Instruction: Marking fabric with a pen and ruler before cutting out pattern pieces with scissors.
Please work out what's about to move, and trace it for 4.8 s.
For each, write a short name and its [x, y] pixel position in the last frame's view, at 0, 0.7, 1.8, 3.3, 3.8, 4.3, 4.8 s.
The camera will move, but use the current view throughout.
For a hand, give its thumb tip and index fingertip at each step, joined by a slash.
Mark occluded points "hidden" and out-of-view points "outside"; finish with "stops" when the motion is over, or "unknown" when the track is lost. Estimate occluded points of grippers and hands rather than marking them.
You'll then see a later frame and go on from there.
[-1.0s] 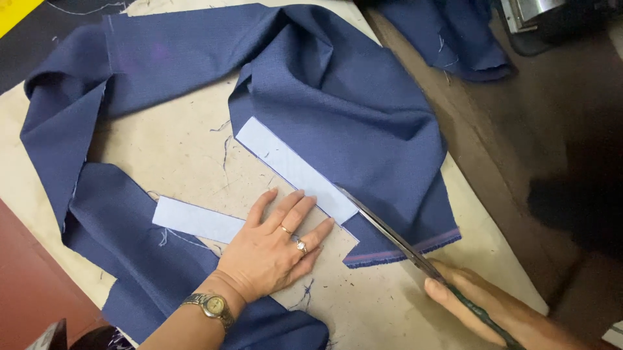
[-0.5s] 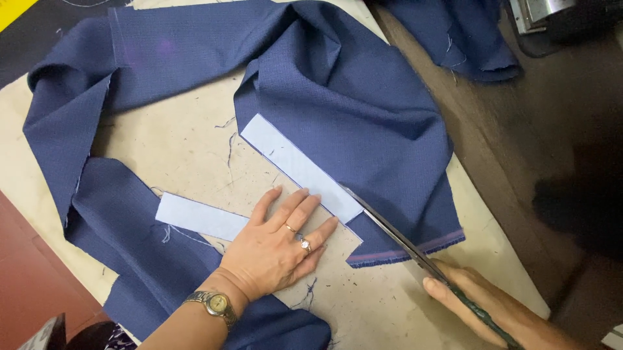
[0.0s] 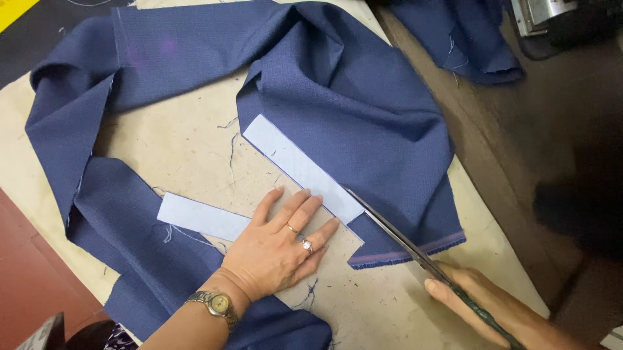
large scissors with green handles: [431, 267] [421, 263] [421, 263] [403, 240] [397, 237] stops
left hand: [325, 251]/[337, 224] [326, 251]/[334, 220] [327, 252]/[332, 222] [296, 223]/[302, 187] stops
right hand: outside/[429, 281] [441, 320]/[416, 258] outside/[422, 268] [439, 333]/[407, 253] [402, 278]/[380, 245] [424, 324]/[397, 245] [424, 281]/[402, 242]

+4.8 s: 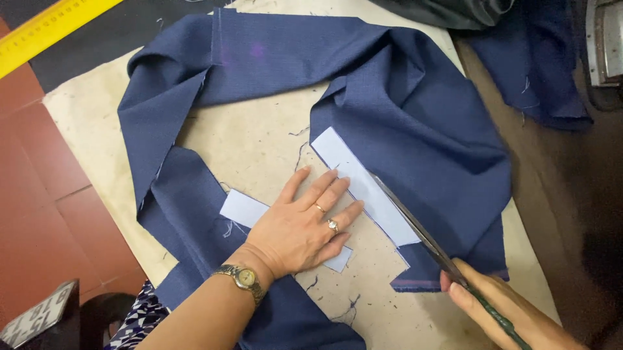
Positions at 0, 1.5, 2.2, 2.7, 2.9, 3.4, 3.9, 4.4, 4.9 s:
large scissors with green handles: [446, 262] [436, 247] [429, 240] [427, 240] [426, 240] [426, 236] [422, 233] [418, 225] [417, 228]
left hand: [348, 238]/[360, 206] [352, 226]/[349, 179] [352, 228]/[343, 177] [351, 225]/[342, 175] [350, 226]/[341, 176] [350, 220]/[339, 166] stops
right hand: [472, 314]/[449, 271] [464, 318]/[434, 268] [430, 272]/[400, 258] [415, 247]/[421, 278] [426, 260]/[411, 245] [425, 266]/[425, 268] [410, 239]/[425, 263] [404, 230]/[396, 255] [401, 230]/[415, 256]

